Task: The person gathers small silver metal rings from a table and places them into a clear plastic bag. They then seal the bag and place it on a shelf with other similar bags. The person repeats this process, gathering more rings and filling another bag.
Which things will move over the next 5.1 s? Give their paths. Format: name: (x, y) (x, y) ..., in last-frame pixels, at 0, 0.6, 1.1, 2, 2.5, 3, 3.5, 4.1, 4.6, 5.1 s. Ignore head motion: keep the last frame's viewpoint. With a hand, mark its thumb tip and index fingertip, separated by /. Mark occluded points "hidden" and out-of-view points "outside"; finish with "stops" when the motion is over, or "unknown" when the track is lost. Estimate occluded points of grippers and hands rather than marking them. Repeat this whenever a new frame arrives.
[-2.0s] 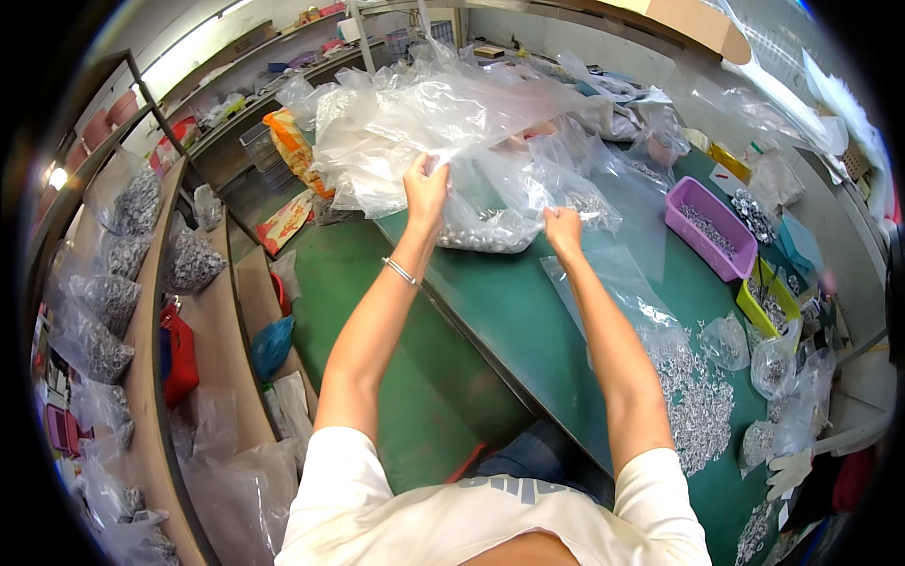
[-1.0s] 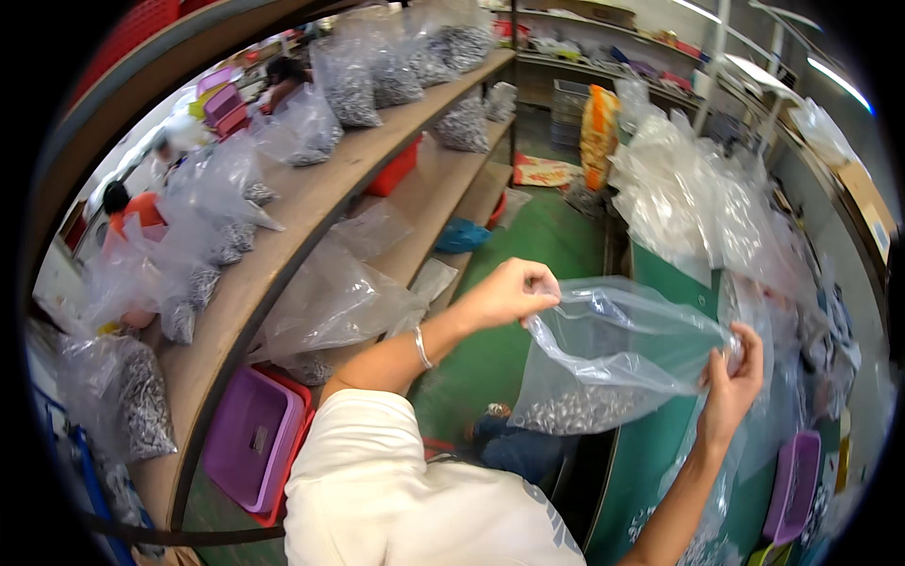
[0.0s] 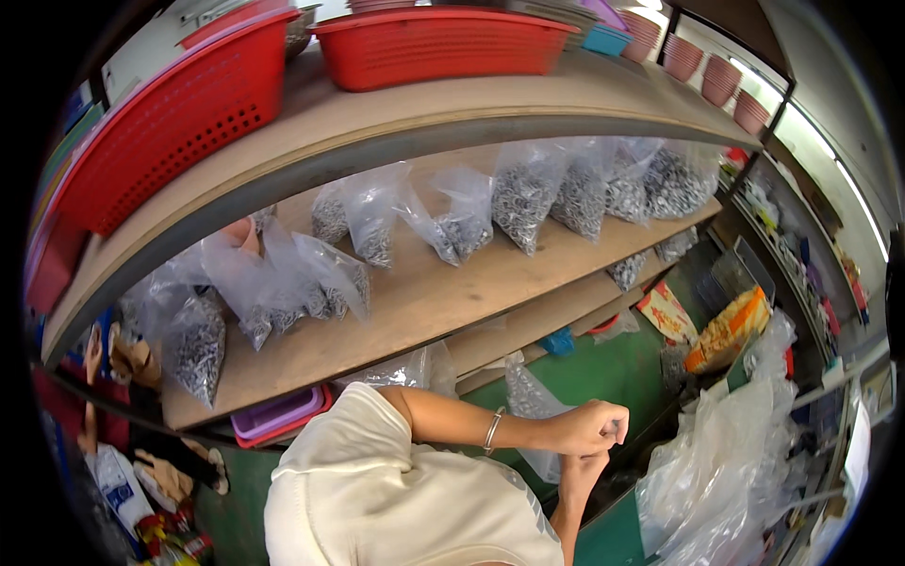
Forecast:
large clear bag of metal parts: (537, 417) (593, 359) (407, 282) hidden hidden (469, 216) (469, 216) (469, 216) (438, 203) (469, 216)
left hand: (615, 445)/(617, 436) (595, 348)/(590, 319) (416, 251)/(399, 238) (404, 155)/(403, 153) (432, 179)/(430, 176) (399, 175)/(396, 172) (360, 184)/(358, 181) (353, 186)/(351, 181) (386, 247)/(387, 238) (371, 247)/(347, 251)
right hand: (574, 436)/(586, 423) (626, 325)/(612, 299) (510, 239)/(518, 211) (472, 239)/(484, 205) (483, 240)/(485, 242) (483, 238)/(485, 242) (481, 241)/(482, 243) (485, 242)/(487, 241) (433, 243)/(428, 214) (469, 242)/(479, 209)

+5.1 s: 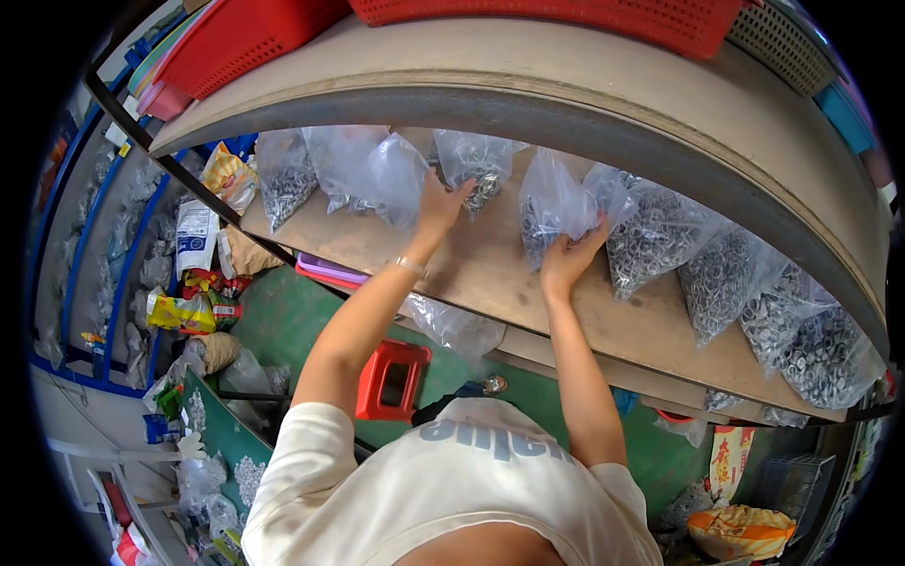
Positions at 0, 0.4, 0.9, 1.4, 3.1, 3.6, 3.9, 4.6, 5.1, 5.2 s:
large clear bag of metal parts: (554, 209) (555, 212) (525, 196) (535, 212) (490, 174) (490, 174) hidden hidden hidden hidden
clear bag of metal pieces: (478, 167) (508, 184) (498, 180) (490, 190) (439, 138) hidden hidden hidden hidden hidden
left hand: (471, 181)/(451, 173) (532, 206)/(527, 214) (512, 187)/(511, 201) (499, 193)/(485, 183) (458, 278)/(451, 257) (318, 393)/(326, 375) (287, 454)/(287, 441) (295, 497)/(295, 493) (294, 491)/(289, 496) (289, 490)/(284, 495)
right hand: (571, 237)/(603, 211) (569, 241)/(607, 223) (536, 218)/(545, 198) (561, 244)/(607, 232) (491, 242)/(510, 217) (336, 402)/(328, 398) (289, 444)/(287, 443) (251, 449)/(253, 451) (243, 450)/(241, 449) (229, 454)/(227, 451)

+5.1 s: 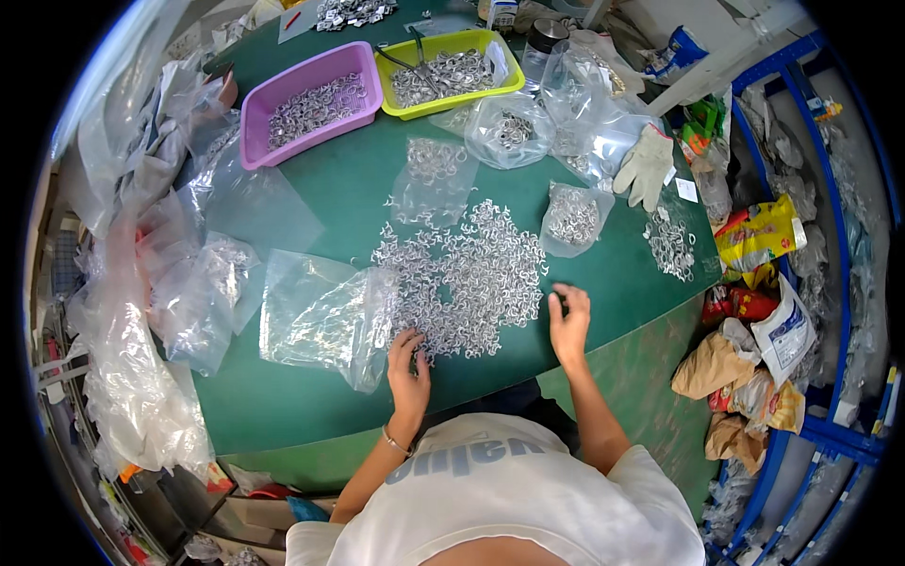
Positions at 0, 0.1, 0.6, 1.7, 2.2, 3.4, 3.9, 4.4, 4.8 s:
small clear bag of silver rings: (573, 219) (573, 219) (572, 218) (571, 238) (572, 236) (563, 230) (561, 235) (560, 246) (560, 246)
nearly empty clear plastic bag: (328, 317) (328, 317) (321, 315) (295, 332) stops
few silver ring pieces: hidden hidden hidden hidden hidden hidden (551, 240) (527, 317) (500, 312)
left hand: (420, 354)/(421, 338) (427, 348)/(428, 332) (405, 341)/(380, 325) (550, 275)/(567, 259) (553, 244)/(567, 225) (550, 254)/(561, 231) (558, 246)/(557, 234) (511, 308)/(512, 298) (497, 317)/(494, 303)
right hand: (555, 296)/(561, 287) (572, 275)/(581, 267) (594, 225)/(598, 222) (590, 258)/(587, 260) (597, 234)/(608, 208) (577, 214)/(572, 200) (582, 214)/(579, 200) (572, 312)/(559, 293) (522, 301)/(494, 292)

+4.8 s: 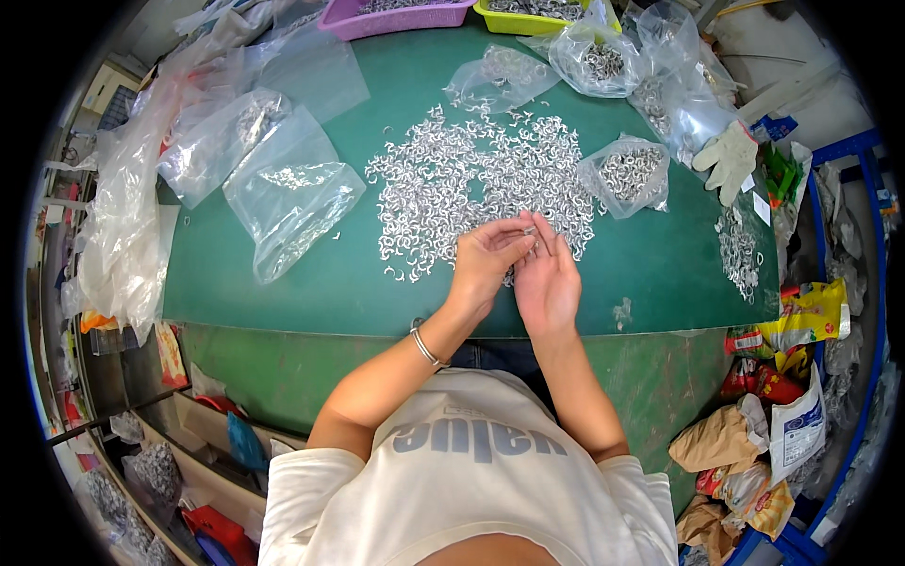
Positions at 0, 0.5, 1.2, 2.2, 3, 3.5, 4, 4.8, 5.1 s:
left hand: (529, 239)/(530, 223) (500, 246)/(524, 218) (496, 264)/(514, 250) (607, 177)/(618, 164) (616, 185)/(618, 182) (609, 196)/(622, 195) (602, 191)/(608, 189) (598, 191)/(606, 180) (592, 195)/(602, 188)
right hand: (565, 235)/(533, 214) (561, 230)/(546, 212) (612, 246)/(615, 232) (643, 222)/(655, 206) (634, 231)/(646, 215) (640, 231)/(649, 215) (630, 236)/(639, 221) stops

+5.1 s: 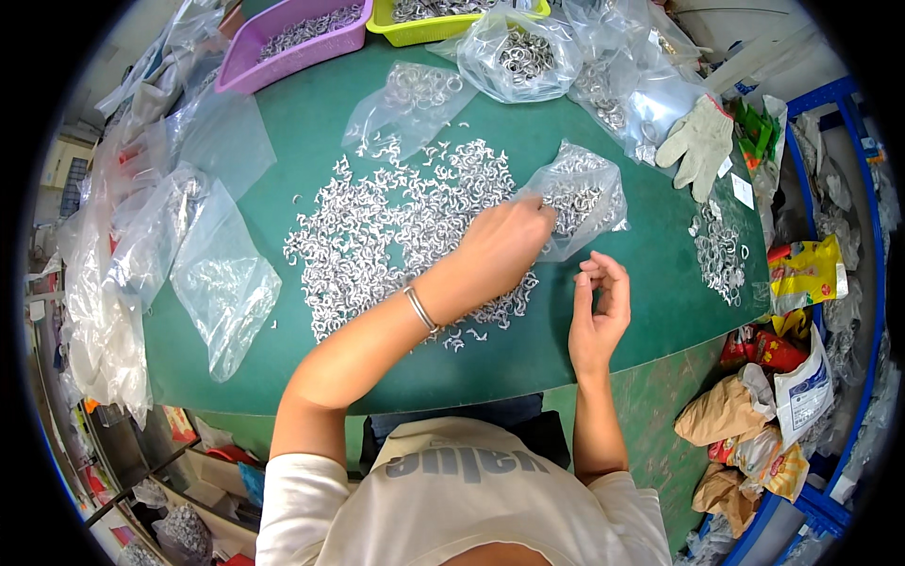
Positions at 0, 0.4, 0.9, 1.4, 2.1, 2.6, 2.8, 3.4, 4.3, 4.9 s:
few silver ring pieces: hidden hidden hidden hidden hidden hidden (565, 237) (519, 309) (502, 220) (501, 237)
left hand: (531, 234)/(542, 222) (536, 234)/(545, 219) (497, 256)/(523, 241) (511, 253)/(527, 234) (508, 258)/(519, 253) (521, 258)/(529, 244) (529, 270)/(543, 265) (510, 271)/(551, 273) (528, 209)/(513, 211) (522, 224)/(512, 231)
right hand: (582, 275)/(591, 256) (582, 274)/(590, 256) (574, 250)/(565, 228) (569, 225)/(555, 218) (558, 232)/(555, 225) (561, 224)/(562, 217) (567, 241)/(562, 235) (562, 239)/(553, 227) (578, 210)/(576, 200) (567, 239)/(566, 225)

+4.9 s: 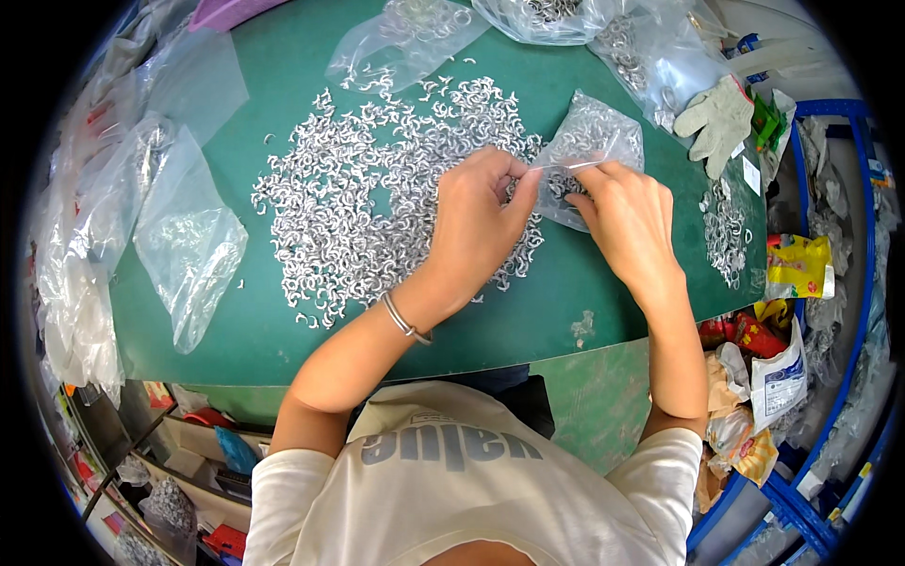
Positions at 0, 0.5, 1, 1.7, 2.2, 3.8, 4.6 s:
right hand: (581, 197)/(582, 181) (574, 187)/(575, 172) (592, 192)/(584, 187) (624, 193)/(627, 191) (579, 176)/(574, 171) (584, 184)/(585, 174) (584, 183)/(586, 178)

